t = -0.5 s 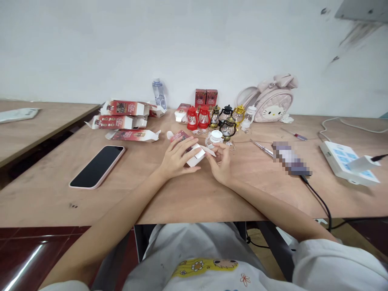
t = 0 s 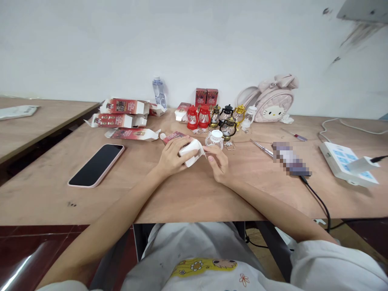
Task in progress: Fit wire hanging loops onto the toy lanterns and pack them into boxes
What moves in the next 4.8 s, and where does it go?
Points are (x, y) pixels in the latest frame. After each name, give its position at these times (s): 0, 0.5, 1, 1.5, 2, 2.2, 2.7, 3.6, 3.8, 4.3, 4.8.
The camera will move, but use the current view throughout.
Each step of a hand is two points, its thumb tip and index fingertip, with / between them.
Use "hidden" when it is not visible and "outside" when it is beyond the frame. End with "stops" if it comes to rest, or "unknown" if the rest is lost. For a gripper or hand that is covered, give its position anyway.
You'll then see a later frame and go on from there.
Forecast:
red printed cardboard box: (186, 147) (187, 148) (186, 148) (187, 148) (187, 149) (187, 149) (186, 151) (192, 154) (199, 152) (194, 153) (194, 153)
left hand: (193, 158)/(199, 152) (197, 163)/(203, 165) (197, 162)/(200, 157) (198, 162)/(203, 155) (199, 162)/(203, 155) (197, 162)/(203, 161) (196, 162)/(204, 166) (201, 171)/(209, 176) (207, 190)/(217, 169) (197, 156)/(190, 133) (195, 157)/(192, 146)
right hand: (210, 158)/(202, 149) (211, 159)/(201, 145) (201, 162)/(200, 147) (200, 159)/(202, 150) (200, 157)/(204, 153) (201, 157)/(204, 154) (199, 161)/(204, 154) (207, 160)/(192, 150) (211, 147)/(198, 139) (195, 169)/(200, 143) (215, 139)/(224, 127)

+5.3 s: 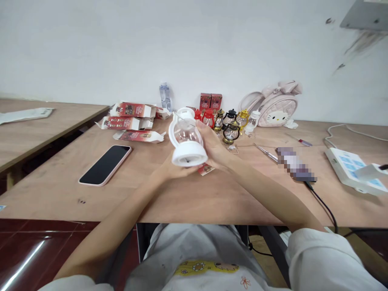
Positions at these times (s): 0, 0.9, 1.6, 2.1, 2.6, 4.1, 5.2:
white toy lantern: (187, 139) (202, 133) hidden hidden hidden hidden hidden
right hand: (198, 116)/(178, 126) (197, 142)/(203, 121) (205, 143)/(200, 138) (215, 142)/(205, 147) (210, 140)/(200, 122) (200, 161)/(193, 135) (214, 149)/(200, 130)

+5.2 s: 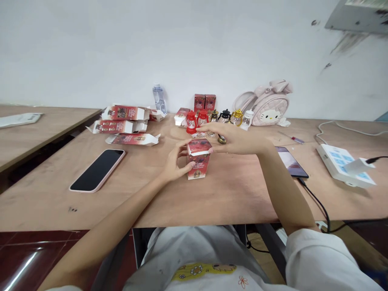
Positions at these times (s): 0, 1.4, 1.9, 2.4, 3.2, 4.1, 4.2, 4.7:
red printed cardboard box: (198, 159) (198, 160) (198, 159) (198, 159) (207, 139) (217, 105) (218, 104) (220, 102)
left hand: (195, 163)/(192, 141) (196, 165)/(192, 142) (196, 164)/(191, 140) (197, 164)/(192, 141) (201, 177)/(199, 159) (199, 176)/(199, 162) stops
right hand: (208, 151)/(193, 132) (204, 149)/(204, 151) (203, 146)/(204, 150) (201, 148)/(206, 153) (211, 145)/(208, 128) unknown

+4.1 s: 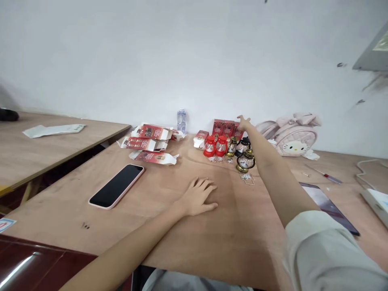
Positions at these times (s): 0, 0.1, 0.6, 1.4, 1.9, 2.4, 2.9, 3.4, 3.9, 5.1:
black and bronze toy lantern: (246, 162) (246, 162) (246, 160) (217, 201) (209, 181) (208, 180) (207, 179) (209, 181) (211, 185) (214, 187)
left hand: (217, 207)/(218, 190) (217, 207)/(218, 190) (219, 205)/(220, 189) (222, 209)/(221, 189) (214, 188)/(208, 175) (213, 187)/(207, 175) (212, 185)/(206, 174) (209, 187)/(207, 174) (210, 189)/(208, 177) (213, 189)/(213, 181)

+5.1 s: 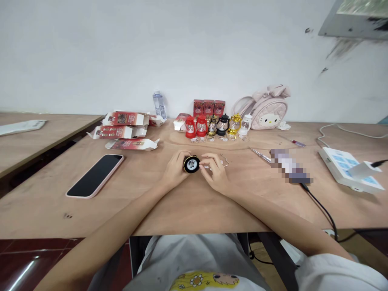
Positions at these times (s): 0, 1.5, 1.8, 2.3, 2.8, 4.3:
left hand: (193, 166)/(192, 158) (188, 161)/(184, 154) (186, 162)/(186, 155) (196, 168)/(196, 161) (190, 164)/(188, 156) (196, 168)/(196, 161)
right hand: (203, 165)/(200, 164) (192, 179)/(186, 180) (193, 181)/(187, 184) (201, 169)/(197, 171) (208, 162)/(207, 164) (204, 167)/(200, 168)

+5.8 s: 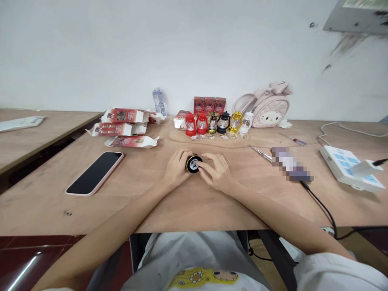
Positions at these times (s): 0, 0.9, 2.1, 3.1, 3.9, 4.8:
small white battery cover: hidden (219, 157) (212, 156) (211, 151) (216, 150) (215, 154)
left hand: (194, 165)/(194, 158) (185, 160)/(186, 153) (186, 162)/(188, 153) stops
right hand: (201, 169)/(195, 164) (222, 161)/(216, 157) (214, 158)/(209, 159) (213, 155)/(212, 156) (215, 150)/(217, 153) (217, 152)/(216, 150)

